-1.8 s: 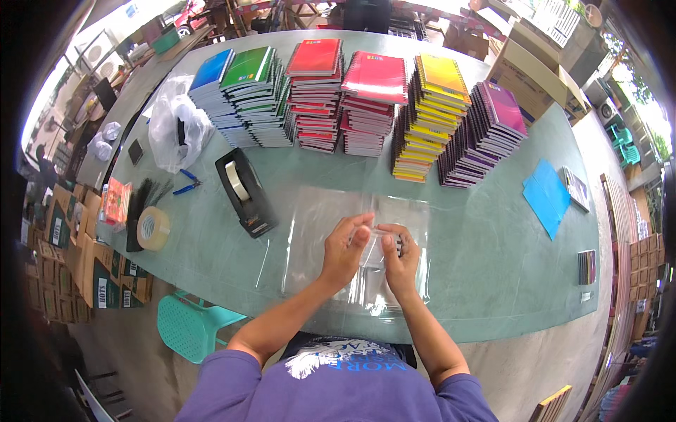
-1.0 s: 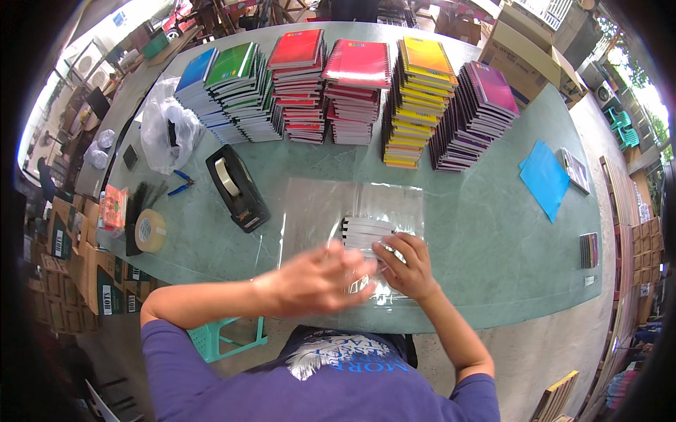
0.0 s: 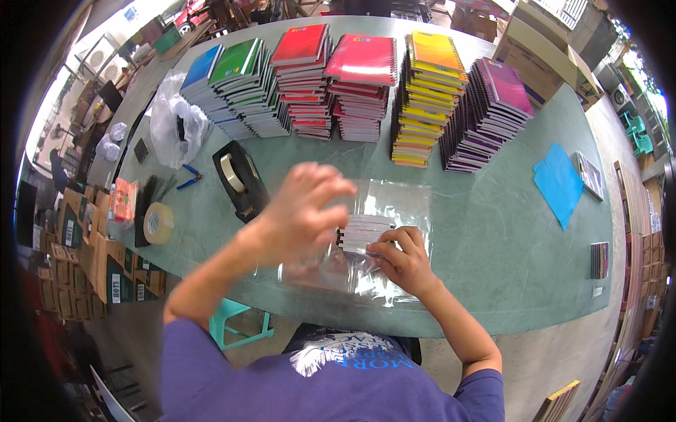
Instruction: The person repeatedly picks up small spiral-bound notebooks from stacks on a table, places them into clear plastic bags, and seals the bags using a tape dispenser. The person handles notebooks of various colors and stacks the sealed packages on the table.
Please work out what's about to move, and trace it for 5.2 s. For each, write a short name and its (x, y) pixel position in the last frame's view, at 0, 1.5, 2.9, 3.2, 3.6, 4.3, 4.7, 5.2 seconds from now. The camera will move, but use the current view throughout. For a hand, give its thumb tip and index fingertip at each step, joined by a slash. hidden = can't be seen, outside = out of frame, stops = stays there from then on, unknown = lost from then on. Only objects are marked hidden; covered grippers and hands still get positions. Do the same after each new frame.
plastic-wrapped notebook pack with purple cover: (364, 238) (354, 249) (350, 247) (356, 237) (505, 279) (611, 246) (606, 244) (611, 252)
left hand: (339, 234)/(349, 222) (351, 260)/(357, 246) (364, 248)/(360, 258) (355, 256)/(337, 239) (467, 318)/(494, 296) (610, 328)/(619, 322) (547, 285)/(565, 270) (192, 105)/(188, 85)
right hand: (378, 260)/(374, 248) (377, 268)/(372, 241) (372, 256)/(361, 224) (369, 233)/(381, 204) (516, 260)/(511, 258) (601, 260)/(615, 246) (600, 255)/(613, 243) (578, 234)/(588, 216)

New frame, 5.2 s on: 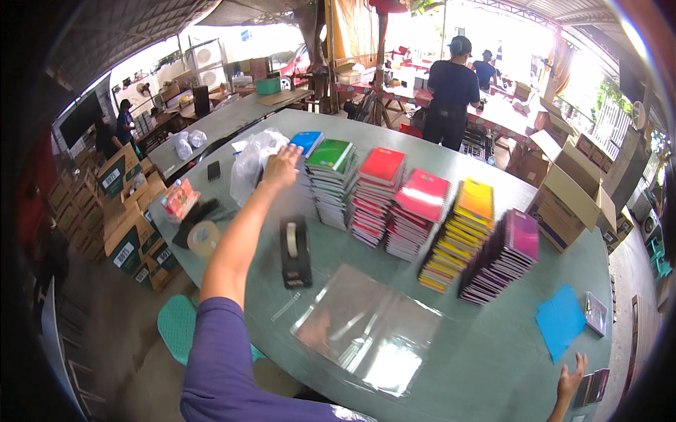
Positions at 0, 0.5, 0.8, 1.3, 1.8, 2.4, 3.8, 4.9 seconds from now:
bunch of assorted spiral notebooks with blue cover: (305, 142) (334, 215) (323, 227) (328, 249) (343, 276) (343, 298) (384, 285) (436, 341)
left hand: (292, 167)/(297, 150) (313, 216)/(316, 206) (291, 156)/(293, 145) (330, 166)/(333, 159) (341, 180)/(353, 169) (379, 184)/(386, 176) (374, 202)/(377, 194) (476, 221)/(479, 207)
right hand: (565, 371)/(579, 354) (344, 216)/(337, 214) (332, 219)/(328, 221) (326, 247)/(334, 246) (351, 277)/(347, 268) (363, 287)/(356, 281) (401, 280)/(393, 274) (457, 338)/(448, 326)

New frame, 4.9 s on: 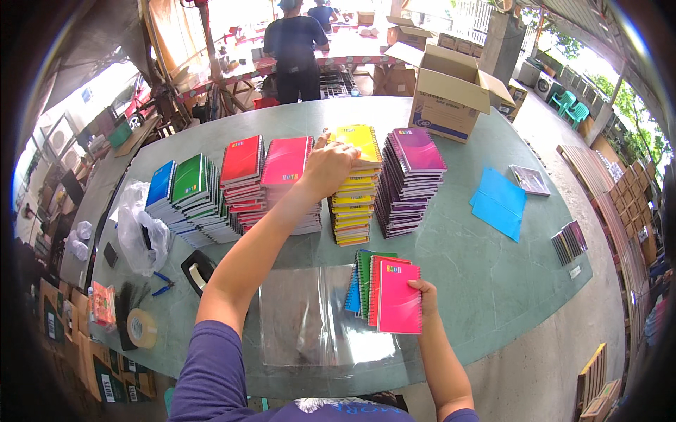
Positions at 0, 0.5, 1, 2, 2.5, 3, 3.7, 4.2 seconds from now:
bunch of assorted spiral notebooks with blue cover: (391, 294) (399, 294) (429, 291) (348, 314) (320, 311) (349, 309) (344, 316) (328, 315)
left hand: (359, 165)/(356, 149) (367, 178)/(375, 164) (427, 227)/(438, 215) (339, 341)/(323, 307) (331, 331)/(297, 301) (347, 330)/(328, 299) (345, 340)/(331, 318) (336, 334)/(331, 326)
right hand: (409, 281)/(393, 274) (418, 279)/(393, 282) (449, 276)/(425, 272) (356, 290)/(340, 290) (326, 337)/(336, 292) (337, 326)/(336, 305) (348, 322)/(354, 322) (366, 308)/(376, 285)

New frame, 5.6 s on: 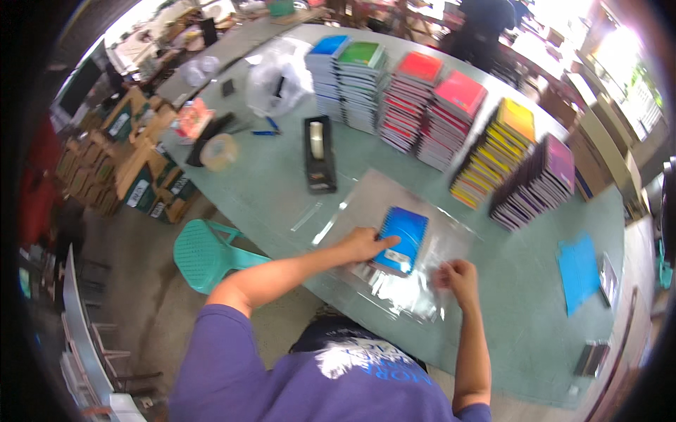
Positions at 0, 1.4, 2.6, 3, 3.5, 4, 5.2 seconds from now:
clear plastic wrapping sheet: (399, 253) (405, 240) (404, 246) (408, 245) (416, 243) (411, 248) (402, 249)
left hand: (402, 246)/(382, 244) (413, 205)/(416, 199) (403, 241)/(397, 243) (411, 258)/(403, 253) (407, 254)/(403, 252) (372, 218)/(365, 220) (406, 239)/(393, 235)
right hand: (446, 265)/(443, 272) (397, 259)/(404, 256) (402, 267)/(412, 226) (406, 268)/(412, 222) (425, 206)/(424, 190) (425, 259)/(421, 248) (399, 264)/(423, 219)

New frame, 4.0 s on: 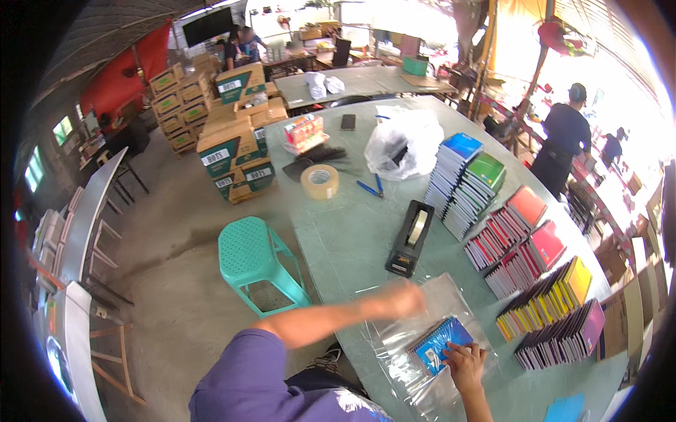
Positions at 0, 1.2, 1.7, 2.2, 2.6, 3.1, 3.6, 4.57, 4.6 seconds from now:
bunch of assorted spiral notebooks with blue cover: (443, 345) (438, 344) (438, 342) (453, 348) (456, 354) (441, 348) (446, 356) stops
clear plastic wrapping sheet: (439, 350) (433, 348) (433, 347) (450, 350) (453, 356) (442, 349) stops
left hand: (424, 313)/(416, 312) (441, 342)/(432, 334) (434, 346)/(432, 327) (435, 361)/(454, 324) (433, 361)/(461, 324) (445, 336)/(447, 335) (447, 342)/(451, 340) (446, 348)/(456, 334) (445, 347)/(456, 335)
right hand: (445, 363)/(447, 353) (423, 359)/(461, 330) (446, 352)/(452, 349) (447, 357)/(473, 349) (450, 365)/(478, 356) (440, 366)/(449, 352) (433, 365)/(439, 354) (451, 355)/(469, 343) (451, 354)/(466, 344)

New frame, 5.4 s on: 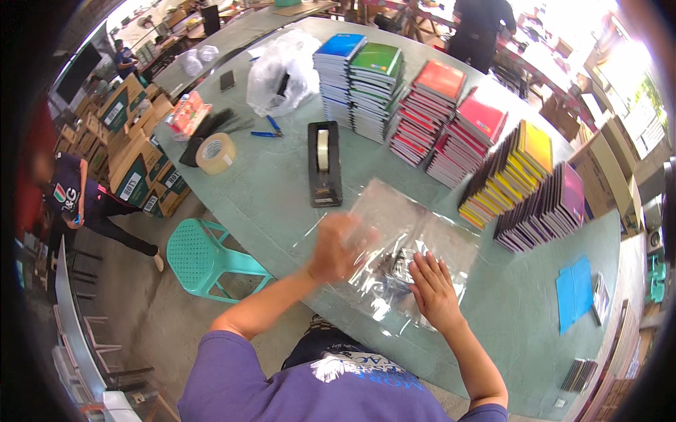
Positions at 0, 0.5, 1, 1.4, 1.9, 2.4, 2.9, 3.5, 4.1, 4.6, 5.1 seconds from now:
bunch of assorted spiral notebooks with blue cover: (410, 271) (407, 269) (409, 271) (407, 268) (417, 257) (394, 254) (404, 254) (410, 261) (408, 259) (415, 268) (425, 263)
clear plastic wrapping sheet: (408, 273) (405, 271) (407, 274) (406, 271) (417, 257) (392, 257) (404, 254) (410, 261) (408, 259) (415, 268) (425, 263)
left hand: (368, 252)/(371, 237) (313, 199)/(316, 204) (407, 278)/(397, 287) (403, 308)/(391, 309) (412, 284)/(406, 234) (245, 157)/(224, 138) (422, 260)/(412, 211) (423, 225)/(421, 227) (414, 219)/(414, 220) (400, 257)/(415, 241) (414, 275)/(414, 258)
right hand: (411, 288)/(411, 264) (415, 283)/(412, 263) (406, 288)/(411, 260) (404, 272)/(411, 233) (429, 280)/(443, 234) (424, 236)/(419, 231) (441, 245)/(430, 233) (439, 239)/(422, 235) (445, 240)/(428, 234) (433, 276)/(419, 262) (449, 269)/(452, 262)

